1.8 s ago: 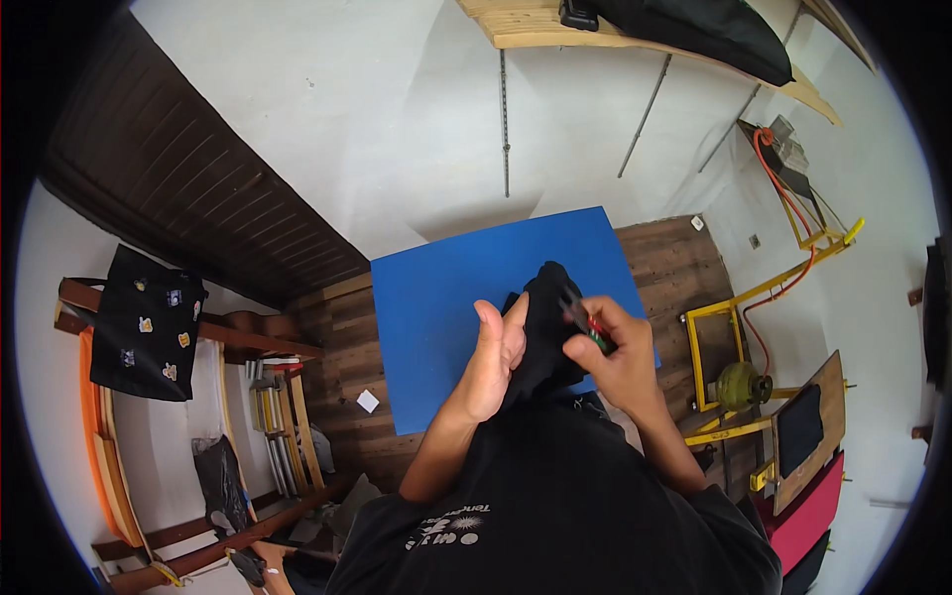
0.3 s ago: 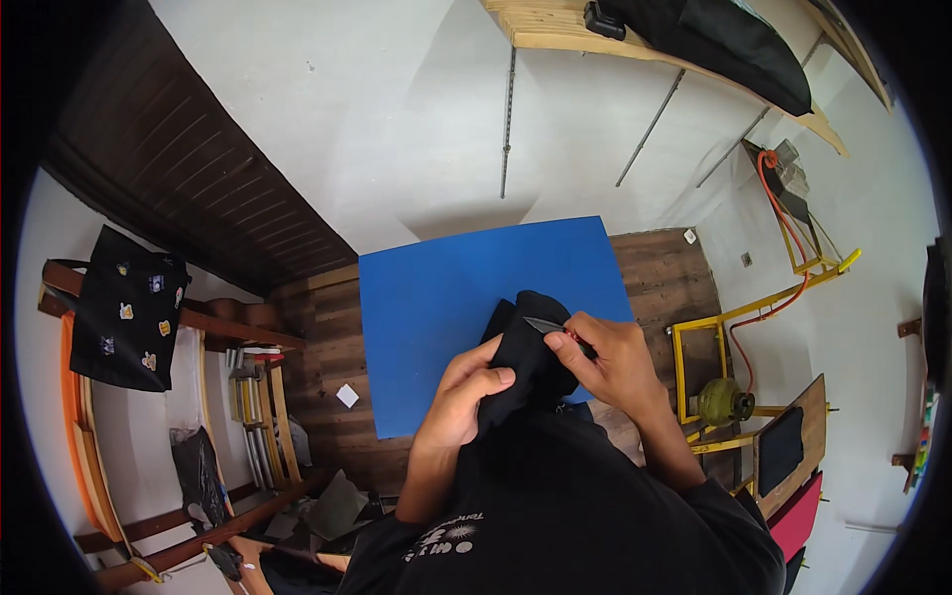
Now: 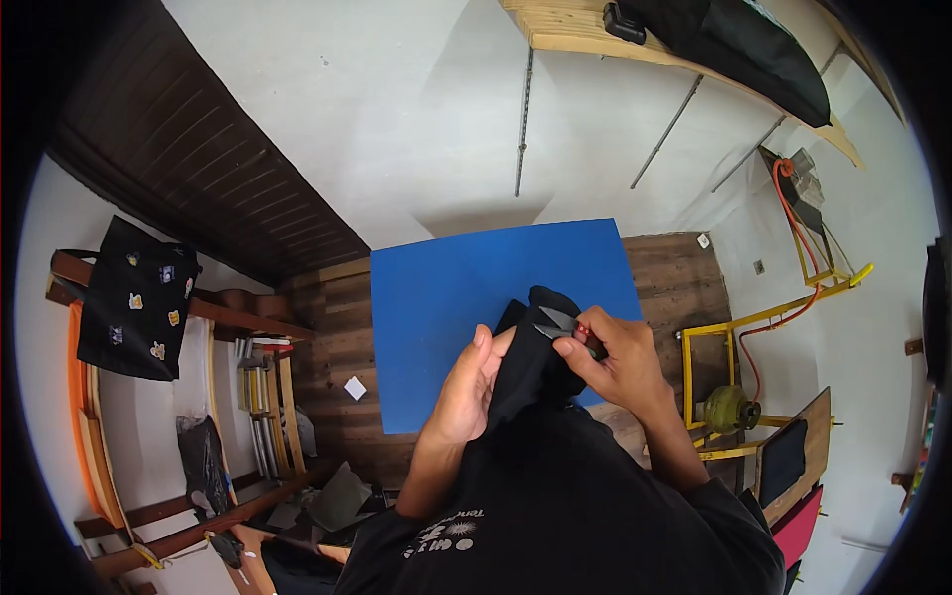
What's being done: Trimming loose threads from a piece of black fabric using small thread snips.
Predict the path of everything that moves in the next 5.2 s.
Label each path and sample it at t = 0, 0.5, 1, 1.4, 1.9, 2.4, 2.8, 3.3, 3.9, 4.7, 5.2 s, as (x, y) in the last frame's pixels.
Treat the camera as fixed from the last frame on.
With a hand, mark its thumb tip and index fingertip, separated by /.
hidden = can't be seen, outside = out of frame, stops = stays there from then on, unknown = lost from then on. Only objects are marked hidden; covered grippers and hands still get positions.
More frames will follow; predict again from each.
black fabric piece: (531, 357) (544, 352) (536, 354) (557, 353) (544, 356) (537, 358) (527, 359) (527, 347) (516, 350) (466, 344) (508, 375)
small thread snips: (568, 329) (568, 353) (569, 347) (601, 321) (580, 300) (570, 338) (559, 340) (544, 369) (564, 359) (606, 309) (595, 270)
left hand: (477, 326)/(546, 322) (468, 299)/(571, 307) (465, 296)/(561, 289) (546, 327)/(540, 351) (536, 378)/(546, 360) (524, 371)/(546, 340) (450, 310)/(548, 320) (439, 295)/(545, 300) (435, 300)/(531, 292) (405, 354)/(472, 328) (484, 412)/(532, 367)
right hand: (559, 342)/(582, 338) (560, 369)/(584, 363) (560, 364)/(587, 353) (574, 321)/(585, 333) (574, 313)/(583, 328) (559, 353)/(584, 348) (547, 356)/(572, 353) (536, 389)/(563, 376) (543, 384)/(571, 360) (584, 313)/(583, 308) (582, 279)/(578, 278)

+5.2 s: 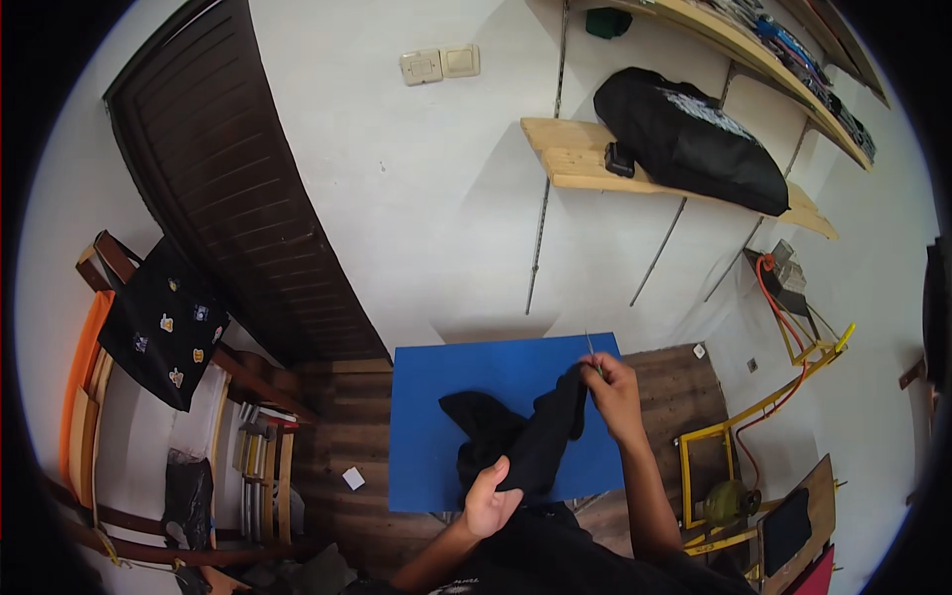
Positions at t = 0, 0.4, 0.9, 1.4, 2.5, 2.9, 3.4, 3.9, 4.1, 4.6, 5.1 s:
black fabric piece: (524, 439) (516, 417) (519, 412) (518, 416) (515, 425) (520, 430) (523, 437) (517, 450) (519, 451) (519, 454) (520, 440)
small thread snips: (593, 358) (558, 433) (547, 446) (540, 437) (555, 424) (565, 413) (569, 411) (569, 419) (572, 423) (575, 418) (617, 414)
left hand: (505, 458)/(543, 431) (475, 450)/(523, 411) (485, 453)/(545, 426) (482, 454)/(536, 416) (481, 447)/(530, 414) (475, 459)/(526, 414) (469, 469)/(523, 424) (450, 483)/(507, 450) (457, 484)/(510, 449) (461, 489)/(511, 453) (455, 453)/(503, 441)
right hand: (583, 366)/(580, 366) (543, 447)/(567, 433) (533, 459)/(566, 457) (530, 448)/(557, 451) (544, 433)/(572, 441) (557, 421)/(581, 432) (559, 422)/(584, 429) (560, 429)/(586, 437) (565, 427)/(586, 438) (572, 424)/(593, 436) (590, 422)/(596, 424)

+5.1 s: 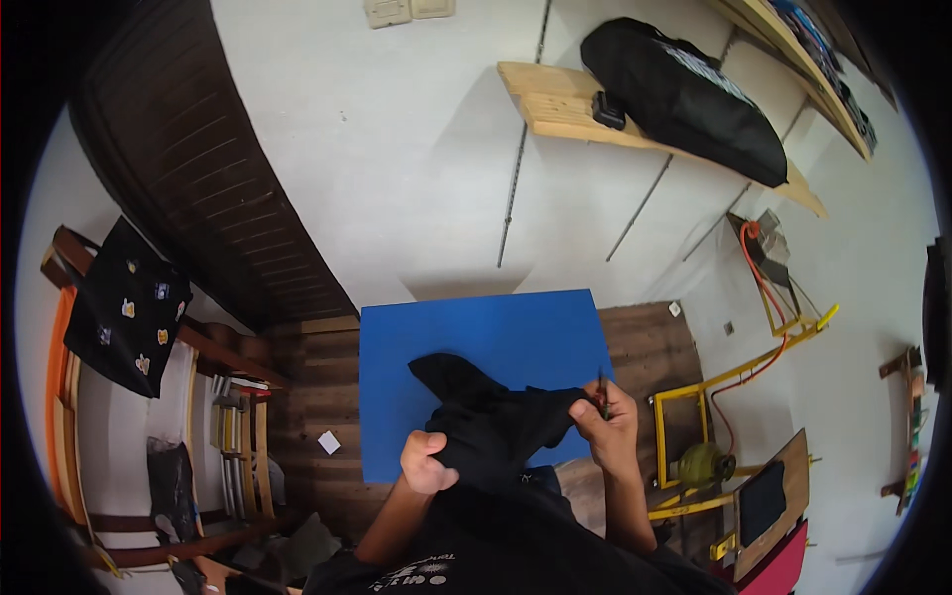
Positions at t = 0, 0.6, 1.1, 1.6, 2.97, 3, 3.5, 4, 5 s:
black fabric piece: (495, 424) (566, 361) (488, 394) (445, 393) (527, 419) (525, 419) (507, 419) (492, 422) (481, 419)
small thread snips: (601, 396) (686, 229) (613, 320) (549, 388) (611, 373) (603, 383) (528, 441) (523, 431) (528, 422)
left hand: (425, 439)/(476, 424) (518, 438)/(488, 437) (371, 390)/(457, 346) (342, 396)/(401, 351) (487, 414)/(528, 404) (479, 409)/(525, 399) (472, 416)/(524, 405) (458, 417)/(514, 405) (493, 435)/(507, 418)
right hand: (572, 404)/(578, 405) (659, 221)/(653, 225) (542, 388)/(523, 397) (518, 403)/(521, 390) (595, 377)/(609, 377) (583, 392)/(599, 392) (510, 456)/(549, 447) (509, 446)/(545, 445) (512, 435)/(548, 439)

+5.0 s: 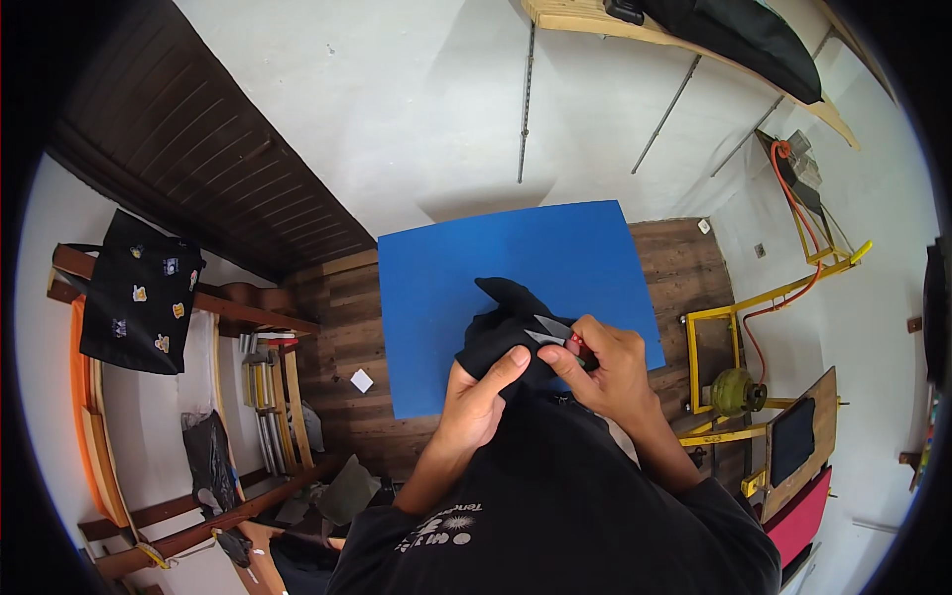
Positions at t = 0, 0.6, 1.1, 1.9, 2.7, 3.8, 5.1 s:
black fabric piece: (506, 335) (512, 347) (516, 346) (523, 352) (529, 371) (547, 325) (553, 354)
small thread snips: (559, 336) (564, 341) (569, 342) (579, 341) (586, 333) (719, 254) (654, 271)
left hand: (520, 353)/(535, 333) (521, 377)/(531, 345) (545, 366)/(554, 349) (544, 385)/(548, 359) (527, 396)/(548, 339) (403, 318)/(456, 287) (507, 307)/(542, 320)
right hand: (542, 352)/(582, 356) (553, 353)/(588, 358) (557, 358)/(591, 363) (568, 357)/(599, 362) (574, 345)/(601, 354) (698, 263)/(705, 277) (634, 298)/(623, 309)

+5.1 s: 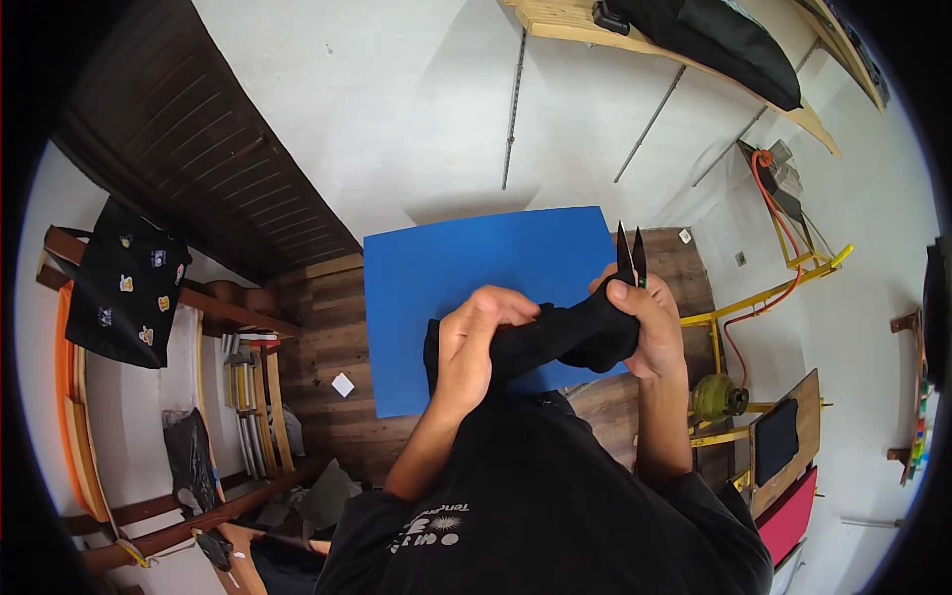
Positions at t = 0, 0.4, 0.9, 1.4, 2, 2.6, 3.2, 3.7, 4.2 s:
black fabric piece: (535, 339) (536, 331) (545, 330) (537, 327) (558, 337) (562, 338) (563, 337) (560, 338) (546, 336)
left hand: (491, 292)/(526, 308) (540, 330)/(517, 309) (541, 321)/(534, 311) (498, 299)/(480, 291) (553, 323)/(540, 306) (556, 320)/(544, 306) (557, 321)/(544, 310) (545, 317)/(537, 310) (507, 313)/(496, 307)

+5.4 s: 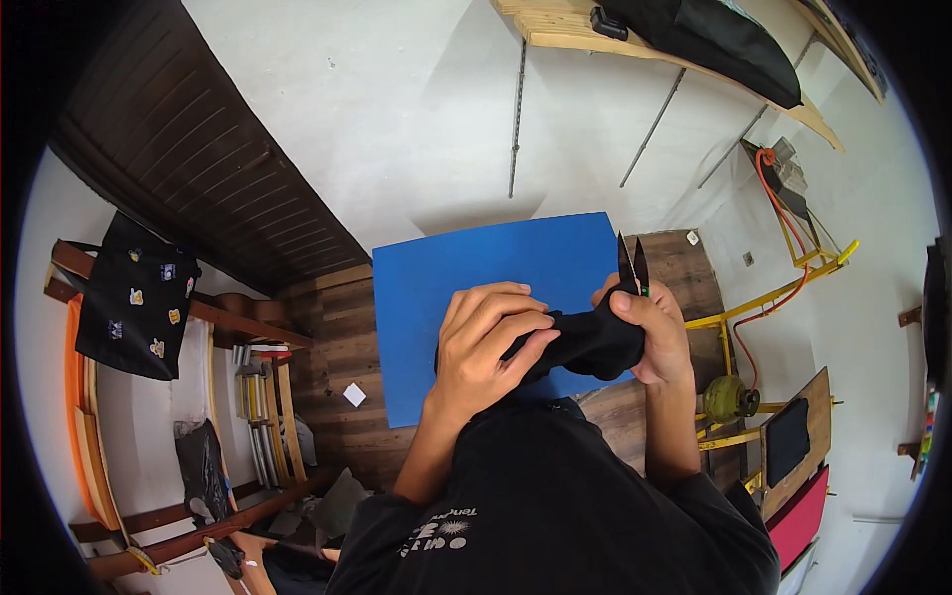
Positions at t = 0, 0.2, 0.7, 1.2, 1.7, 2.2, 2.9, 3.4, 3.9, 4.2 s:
black fabric piece: (565, 345) (565, 346) (537, 352) (542, 343) (546, 340) (549, 346) (548, 343) (541, 345) (534, 347) (572, 341)
small thread snips: (632, 269) (634, 270) (646, 273) (654, 260) (659, 263) (662, 267) (658, 267) (659, 263) (601, 280) (662, 263)
left hand: (550, 333)/(544, 322) (543, 333)/(539, 326) (322, 291)/(337, 291) (537, 369)/(530, 355) (548, 363)/(543, 353) (534, 367)/(531, 366) (543, 361)/(540, 358) (479, 362)/(471, 364) (563, 374)/(539, 306) (579, 319)/(575, 327)
right hand: (616, 294)/(611, 313) (617, 296)/(612, 314) (627, 301)/(622, 319) (640, 286)/(621, 298) (647, 289)/(624, 300) (650, 296)/(626, 303) (645, 295)/(624, 306) (643, 293)/(626, 304) (577, 314)/(575, 318) (631, 271)/(622, 283)

